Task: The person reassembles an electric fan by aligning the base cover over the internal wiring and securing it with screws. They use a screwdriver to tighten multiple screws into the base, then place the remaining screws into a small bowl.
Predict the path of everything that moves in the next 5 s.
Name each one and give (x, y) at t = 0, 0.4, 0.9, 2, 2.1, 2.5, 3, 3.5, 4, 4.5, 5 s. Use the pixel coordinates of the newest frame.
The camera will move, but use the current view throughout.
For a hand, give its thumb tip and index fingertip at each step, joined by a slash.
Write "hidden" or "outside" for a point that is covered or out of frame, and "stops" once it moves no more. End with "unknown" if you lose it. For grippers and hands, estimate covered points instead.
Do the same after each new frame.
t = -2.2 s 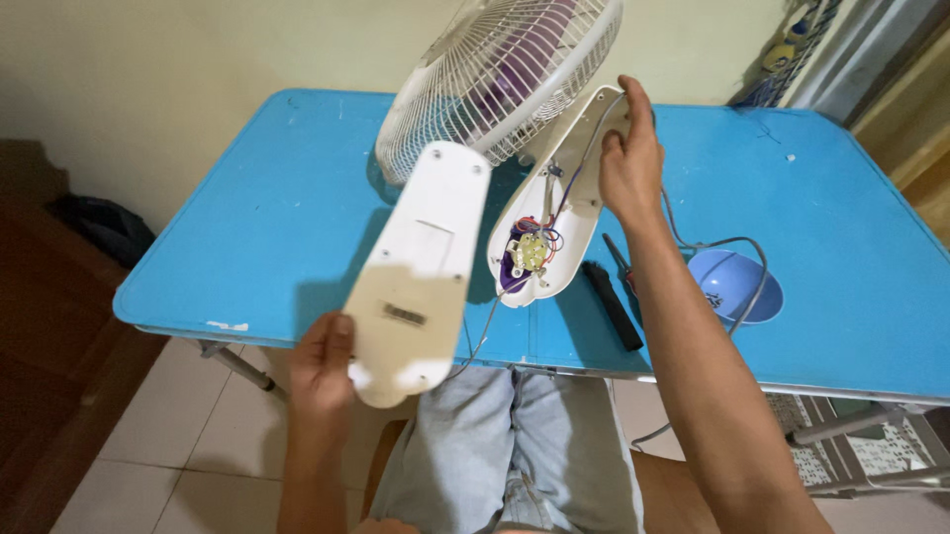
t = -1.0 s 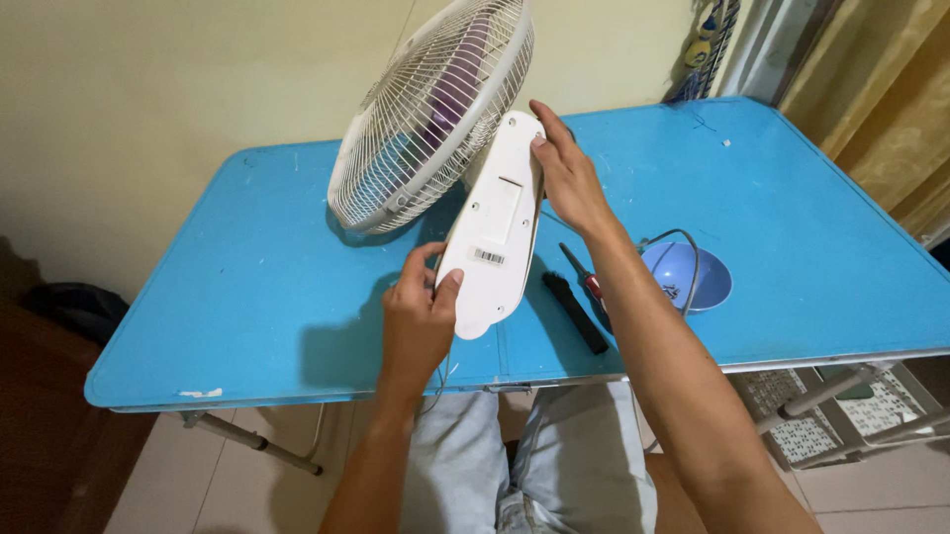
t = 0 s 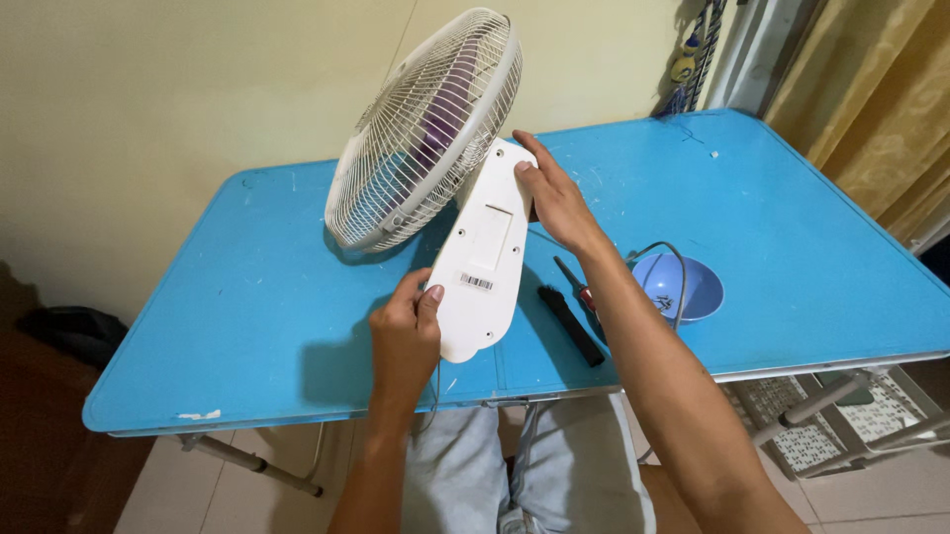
left hand: (436, 286)/(431, 270) (439, 298)/(433, 287) (426, 289)/(427, 287) (427, 289)/(426, 287) (433, 288)/(429, 281) (443, 293)/(427, 272) (443, 284)/(428, 276) (449, 304)/(430, 285) (449, 306)/(428, 287) (438, 307)/(421, 288) (443, 315)/(427, 291)
right hand: (524, 162)/(517, 132) (516, 173)/(513, 141) (519, 175)/(517, 142) (510, 185)/(516, 142) (509, 185)/(515, 142) (513, 176)/(518, 138) (518, 174)/(526, 143) (518, 178)/(531, 145) (494, 239)/(501, 222) (473, 273)/(480, 251) (469, 300)/(480, 276)

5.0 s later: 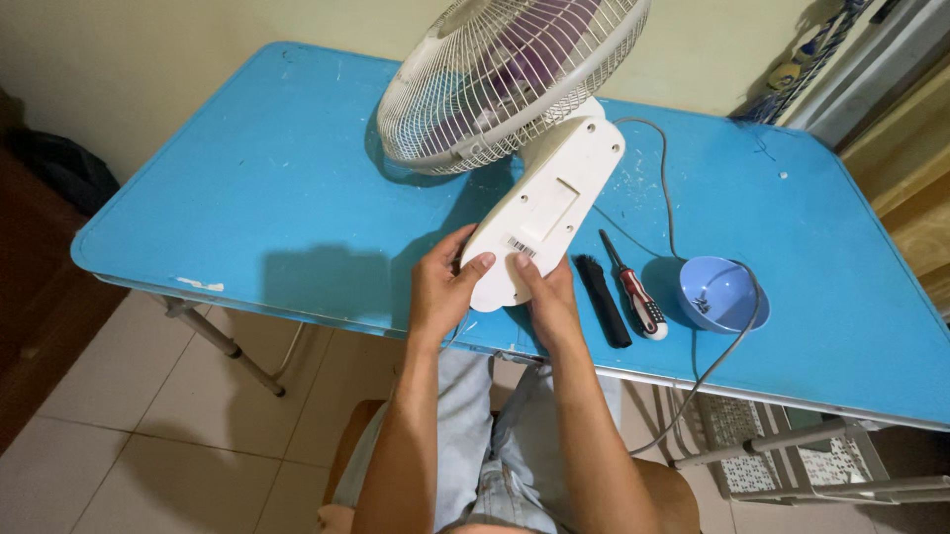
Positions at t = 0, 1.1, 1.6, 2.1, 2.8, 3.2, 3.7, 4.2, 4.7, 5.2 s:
white fan base cover: (543, 212) (554, 211) (579, 203) (575, 206) (551, 214) (526, 224) (526, 220) stops
left hand: (493, 256)/(480, 226) (505, 293)/(479, 237) (515, 302)/(510, 249) (510, 286)/(492, 239) (487, 280)/(469, 245) (477, 274)/(453, 246) (483, 264)/(455, 219) (517, 227)/(493, 193) stops
right hand: (522, 248)/(534, 226) (529, 256)/(533, 234) (564, 246)/(552, 229) (556, 248)/(549, 232) (518, 256)/(535, 242) (499, 262)/(528, 243) (505, 263)/(529, 242) (515, 262)/(533, 237) (523, 254)/(529, 239) (522, 256)/(530, 242)

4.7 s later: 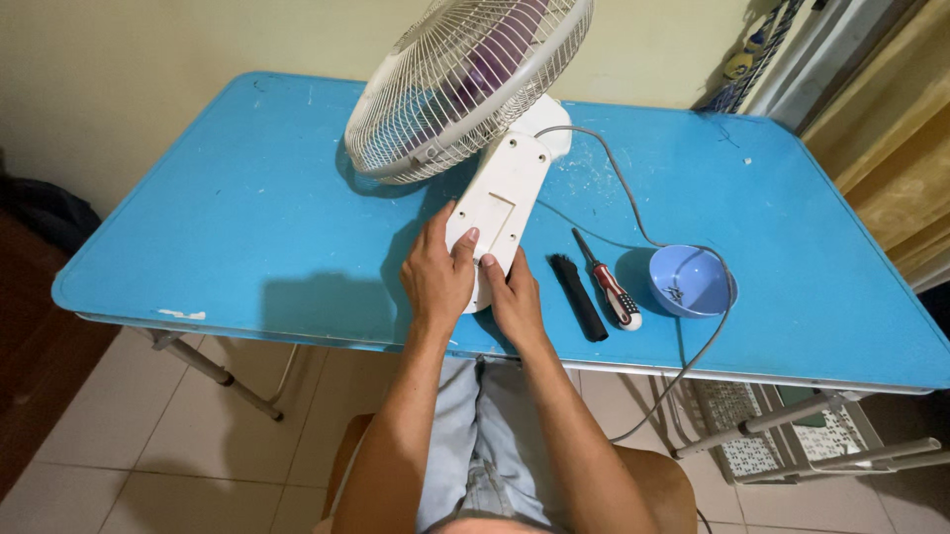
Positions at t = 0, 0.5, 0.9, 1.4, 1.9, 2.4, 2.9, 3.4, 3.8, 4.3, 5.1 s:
white fan base cover: (491, 221) (491, 221) (493, 225) (493, 222) (485, 222) (490, 221) (482, 223) (485, 225) (485, 225) (483, 227) (472, 229)
white electric fan with purple blades: (479, 111) (478, 114) (479, 118) (480, 116) (473, 115) (475, 125) (474, 127) (473, 129) (473, 127) (468, 124) (459, 125)
small metal screw: hidden hidden hidden hidden hidden hidden hidden hidden hidden (593, 213) (508, 150)
left hand: (470, 233)/(448, 203) (471, 237)/(450, 204) (474, 237)/(452, 207) (473, 236)/(451, 205) (500, 235)/(486, 192) (518, 241)/(515, 198) (518, 248)/(511, 197) stops
right hand: (489, 258)/(495, 243) (487, 260)/(496, 246) (492, 257)/(499, 242) (491, 257)/(500, 240) (492, 265)/(502, 235) (498, 262)/(501, 243) (498, 284)/(509, 249) (688, 285)/(677, 272) (683, 286)/(674, 278) (594, 222)/(602, 220) (523, 153)/(511, 143)

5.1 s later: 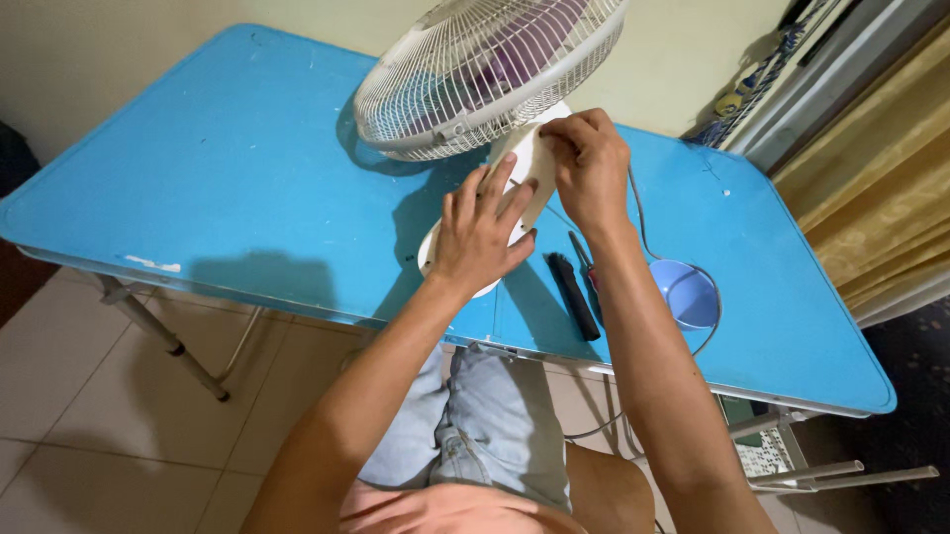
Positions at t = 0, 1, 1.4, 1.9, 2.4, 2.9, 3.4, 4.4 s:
screwdriver with stars-and-stripes handle: (591, 276) (591, 276) (591, 276) (591, 276) (591, 276) (591, 276) (601, 280) (607, 221)
left hand: (529, 234)/(530, 183) (532, 231)/(532, 173) (533, 225)/(531, 166) (533, 225)/(529, 162) (533, 225)/(524, 169) (530, 220)/(530, 161) stops
right hand: (555, 139)/(547, 127) (539, 134)/(551, 119) (543, 140)/(547, 131) (540, 134)/(550, 136) (540, 136)/(548, 130) (614, 206)/(617, 203) (617, 304)/(629, 287) (632, 265)/(652, 239)

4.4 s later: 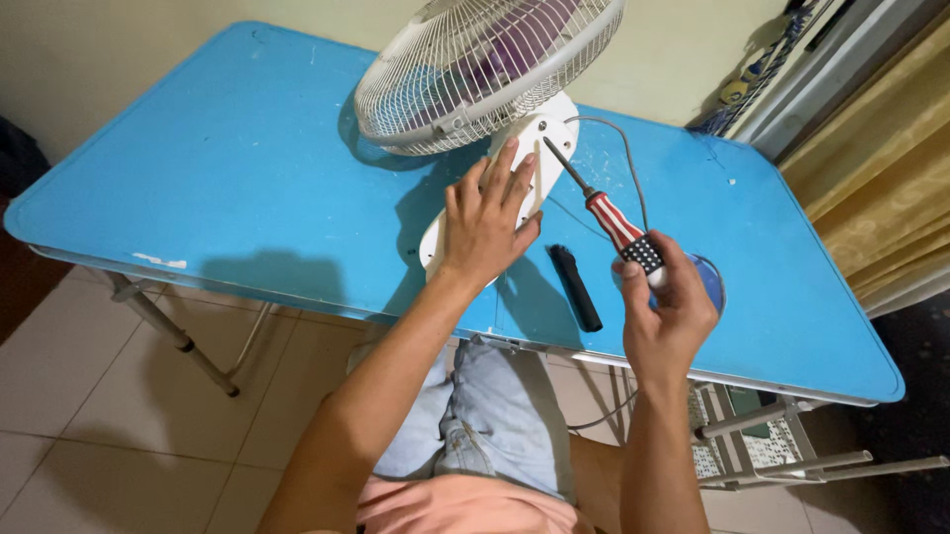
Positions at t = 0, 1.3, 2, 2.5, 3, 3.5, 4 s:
screwdriver with stars-and-stripes handle: (610, 218) (598, 182) (602, 179) (601, 175) stops
left hand: (533, 219)/(531, 160) (532, 218)/(531, 159) (558, 158)/(544, 130) (551, 152)/(543, 127) (600, 171)/(619, 167) (607, 159)/(619, 165) (605, 156)/(611, 162)
right hand: (633, 262)/(654, 237) (611, 216)/(638, 179) (615, 205)/(638, 186) (618, 199)/(650, 179) (634, 206)/(671, 172) (639, 195)/(668, 169) (626, 209)/(666, 172)

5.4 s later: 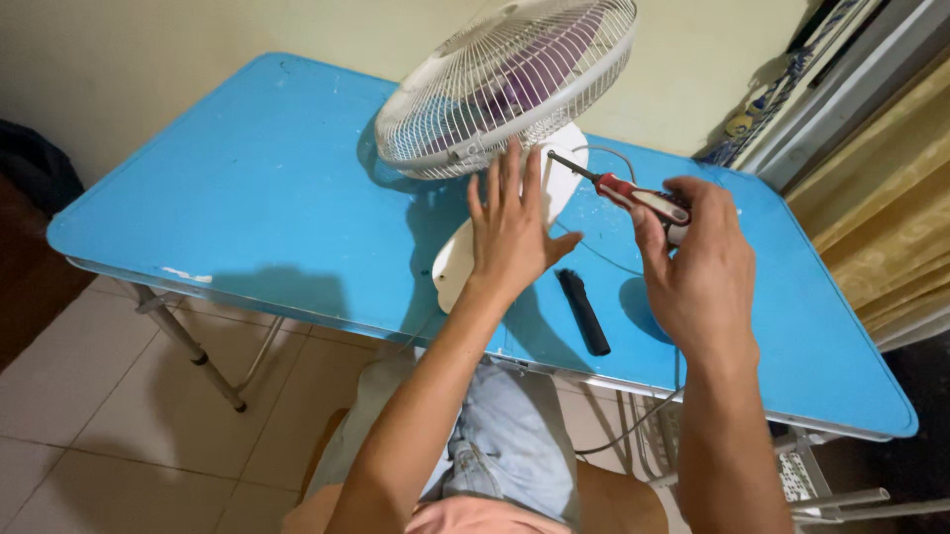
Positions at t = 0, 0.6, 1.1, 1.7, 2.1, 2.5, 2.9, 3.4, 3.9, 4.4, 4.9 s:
small metal screw: (551, 154) (547, 154) (546, 157) (546, 158) (549, 160) (543, 156) (542, 157) (536, 155) stops
screwdriver with stars-and-stripes handle: (620, 191) (611, 164) (603, 153) (603, 159) (605, 163) (606, 157) (601, 160) (601, 161) (591, 159) (594, 155) (602, 154)
left hand: (571, 230)/(530, 153) (553, 227)/(525, 150) (563, 238)/(525, 155) (561, 238)/(538, 165) (557, 218)/(539, 173) (552, 215)/(538, 178) stops
right hand: (632, 210)/(669, 185) (633, 179)/(669, 139) (618, 149)/(655, 113) (614, 162)/(647, 127) (609, 173)/(639, 136) (615, 169)/(647, 126) (611, 173)/(646, 128) (625, 169)/(657, 127) (610, 160)/(639, 123) (617, 154)/(650, 125) (618, 154)/(648, 117)

